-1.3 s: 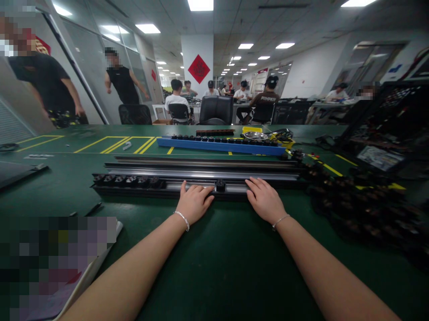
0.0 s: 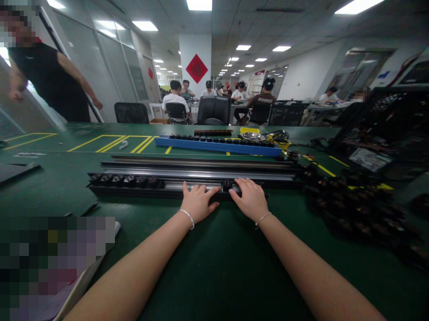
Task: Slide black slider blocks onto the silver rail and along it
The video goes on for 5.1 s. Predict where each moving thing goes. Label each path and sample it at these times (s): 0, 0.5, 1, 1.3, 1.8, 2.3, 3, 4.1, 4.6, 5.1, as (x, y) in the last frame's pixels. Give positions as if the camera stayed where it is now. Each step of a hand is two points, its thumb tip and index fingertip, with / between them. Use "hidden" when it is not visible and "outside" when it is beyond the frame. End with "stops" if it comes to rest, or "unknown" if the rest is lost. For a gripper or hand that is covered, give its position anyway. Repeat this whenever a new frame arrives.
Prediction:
black slider block: (227, 185) (229, 185) (233, 186) (236, 186) (244, 185) (251, 185) (260, 186) (302, 186) (369, 244) hidden
right hand: (232, 189)/(235, 180) (225, 185)/(228, 183) (229, 185)/(232, 184) (232, 185)/(235, 184) (240, 185)/(243, 184) (248, 185)/(250, 188) (255, 185)/(257, 187) (293, 187)/(297, 187) (346, 241)/(364, 246) (360, 246)/(370, 246)

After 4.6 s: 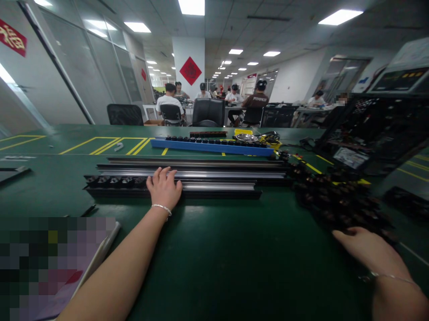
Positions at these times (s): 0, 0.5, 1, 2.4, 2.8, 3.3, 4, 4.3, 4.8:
black slider block: hidden hidden hidden (164, 182) (168, 182) (176, 182) (182, 182) (183, 182) (189, 182)
left hand: (178, 181)/(176, 172) (159, 182)/(151, 174) (156, 183)/(151, 176) (167, 184)/(161, 182) (171, 183)/(164, 182) (179, 183)/(171, 182) (185, 184)/(177, 182) (185, 184)/(179, 183) (191, 184)/(184, 184)
right hand: (330, 231)/(346, 234) (343, 235)/(351, 235) (339, 226)/(349, 227) (243, 189)/(240, 187) stops

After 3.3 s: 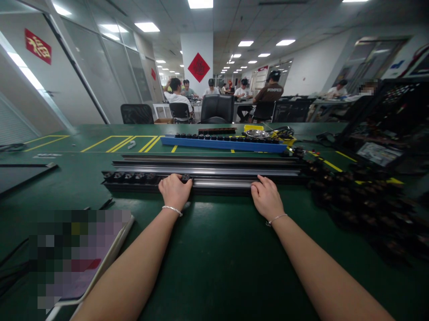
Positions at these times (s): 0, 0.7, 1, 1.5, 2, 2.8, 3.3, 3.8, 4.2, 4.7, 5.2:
black slider block: (185, 178) (192, 179) (192, 179) (199, 179) (206, 180) (213, 180) (214, 179) (218, 180) (220, 180) (223, 181) (225, 181)
left hand: (189, 180)/(181, 179) (194, 180)/(186, 179) (195, 181)/(188, 179) (200, 181)/(194, 181) (204, 183)/(201, 181) (207, 185)/(208, 183) (207, 187)/(209, 182) (212, 189)/(214, 182) (213, 191)/(215, 182) stops
right hand: (253, 187)/(250, 186) (253, 187)/(250, 186) (254, 187)/(250, 186) (253, 187)/(251, 186) (253, 187)/(251, 186) (253, 186)/(250, 186) (248, 188)/(251, 189) (248, 188)/(250, 188) (238, 191)/(235, 186) (219, 183)/(225, 180) (222, 182)/(226, 182)

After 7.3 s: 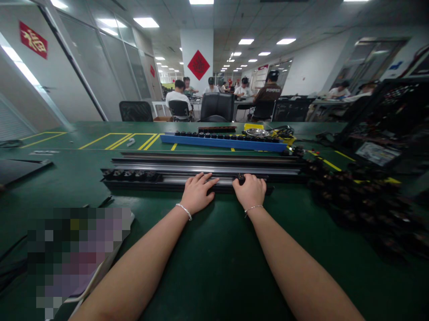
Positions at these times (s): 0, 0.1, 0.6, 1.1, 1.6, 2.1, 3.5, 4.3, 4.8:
black slider block: (241, 178) (242, 178) (244, 179) (249, 179) (252, 180) (258, 179) (290, 180) hidden hidden
right hand: (237, 180)/(241, 180) (239, 180)/(242, 180) (240, 180)/(243, 181) (245, 180)/(247, 181) (247, 180)/(250, 181) (254, 180)/(255, 180) (282, 181)/(286, 183) (298, 187)/(301, 180) (264, 176)/(262, 169)

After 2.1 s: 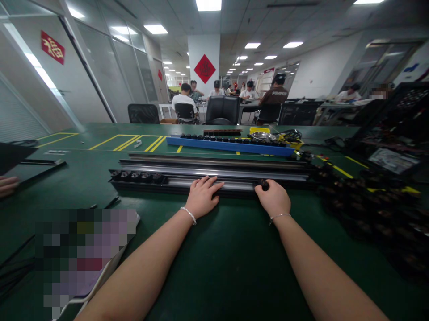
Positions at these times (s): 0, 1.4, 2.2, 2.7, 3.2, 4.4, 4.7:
black slider block: (264, 185) (298, 186) hidden hidden hidden hidden hidden
right hand: (260, 185)/(261, 185) (290, 187)/(293, 189) (307, 193)/(310, 186) (271, 182)/(269, 174) (251, 190)/(250, 181) stops

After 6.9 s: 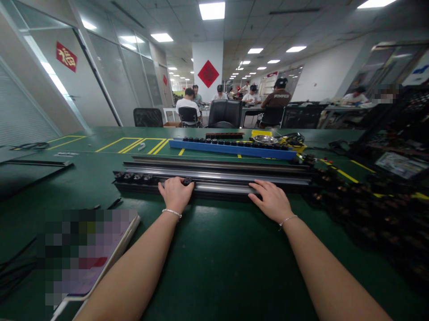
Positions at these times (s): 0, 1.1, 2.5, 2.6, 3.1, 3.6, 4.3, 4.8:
black slider block: (187, 182) (193, 182) (203, 183) (205, 183) (212, 184) (216, 184) (221, 185) (224, 186)
left hand: (192, 182)/(185, 183) (197, 183)/(191, 184) (205, 185)/(200, 185) (205, 185)/(201, 185) (207, 187)/(207, 187) (210, 190)/(212, 189) (214, 194)/(217, 189) (217, 198)/(220, 189)

